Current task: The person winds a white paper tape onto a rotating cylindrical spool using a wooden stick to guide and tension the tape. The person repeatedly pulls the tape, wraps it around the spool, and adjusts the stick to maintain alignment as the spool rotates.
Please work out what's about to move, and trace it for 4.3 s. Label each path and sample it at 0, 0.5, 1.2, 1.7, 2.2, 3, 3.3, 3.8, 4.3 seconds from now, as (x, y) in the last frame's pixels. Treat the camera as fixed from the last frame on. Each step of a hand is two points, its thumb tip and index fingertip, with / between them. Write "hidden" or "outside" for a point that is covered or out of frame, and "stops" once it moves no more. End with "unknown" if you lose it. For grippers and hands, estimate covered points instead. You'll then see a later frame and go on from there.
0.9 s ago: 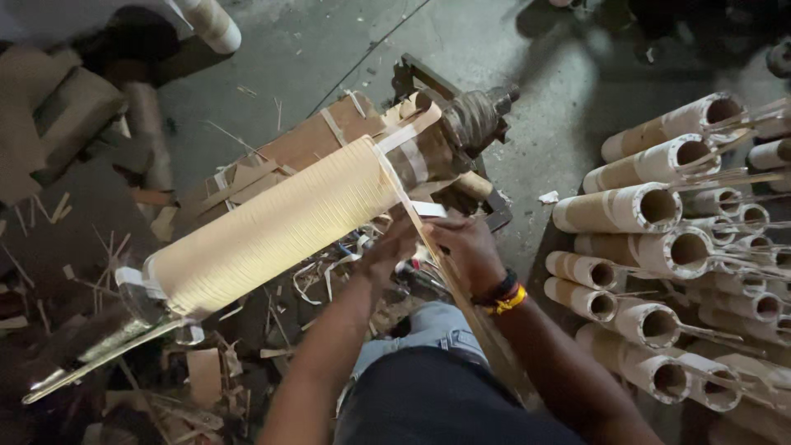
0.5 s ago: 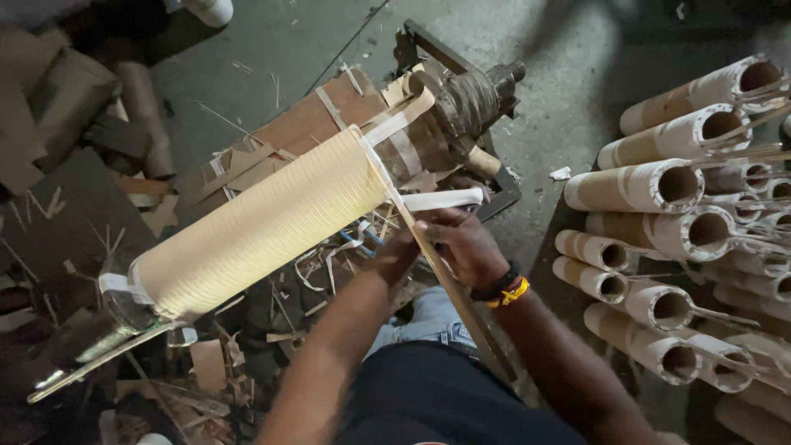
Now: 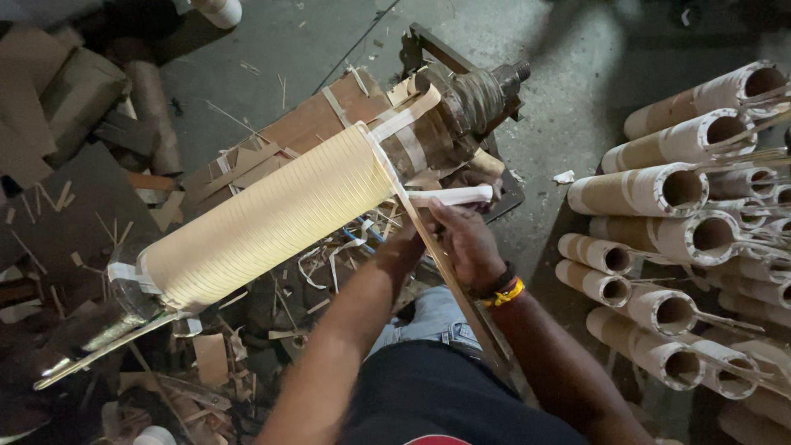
white paper tape: (450, 195) (443, 199) (449, 239) (396, 272) (407, 210) (415, 220) (418, 218) (422, 217) (442, 212)
long thin wooden stick: (450, 278) (462, 294) (468, 304) (462, 289) (462, 280) (468, 290) (462, 283) (458, 281) (463, 290)
left hand: (458, 192)/(471, 196) (403, 236)/(387, 231) (435, 287)/(440, 246) (353, 357)/(355, 335) (396, 218)/(388, 193) (411, 238)/(416, 265) (414, 235)/(418, 252) (453, 219)/(457, 231) (417, 187)/(420, 201)
right hand: (437, 206)/(426, 211) (428, 209)/(419, 231) (440, 215)/(422, 198) (420, 195)/(413, 197) (423, 193)/(414, 202) (427, 195)/(425, 208) (425, 200)/(425, 207) (428, 223)/(433, 225) (445, 252)/(467, 256)

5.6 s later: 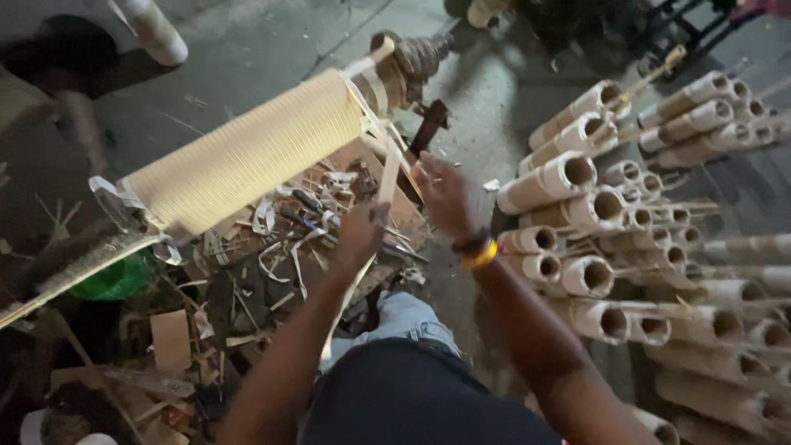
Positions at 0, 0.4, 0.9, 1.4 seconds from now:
white paper tape: (388, 183) (390, 186) (395, 208) (403, 190)
long thin wooden stick: (426, 204) (456, 243) (442, 234) (434, 219)
left hand: (385, 201)/(381, 217) (386, 211)/(382, 230) (395, 248)/(396, 249) (422, 194)/(430, 187)
right hand: (422, 178)/(415, 171) (403, 156)/(402, 164) (407, 169)/(415, 183) (411, 179)/(400, 179)

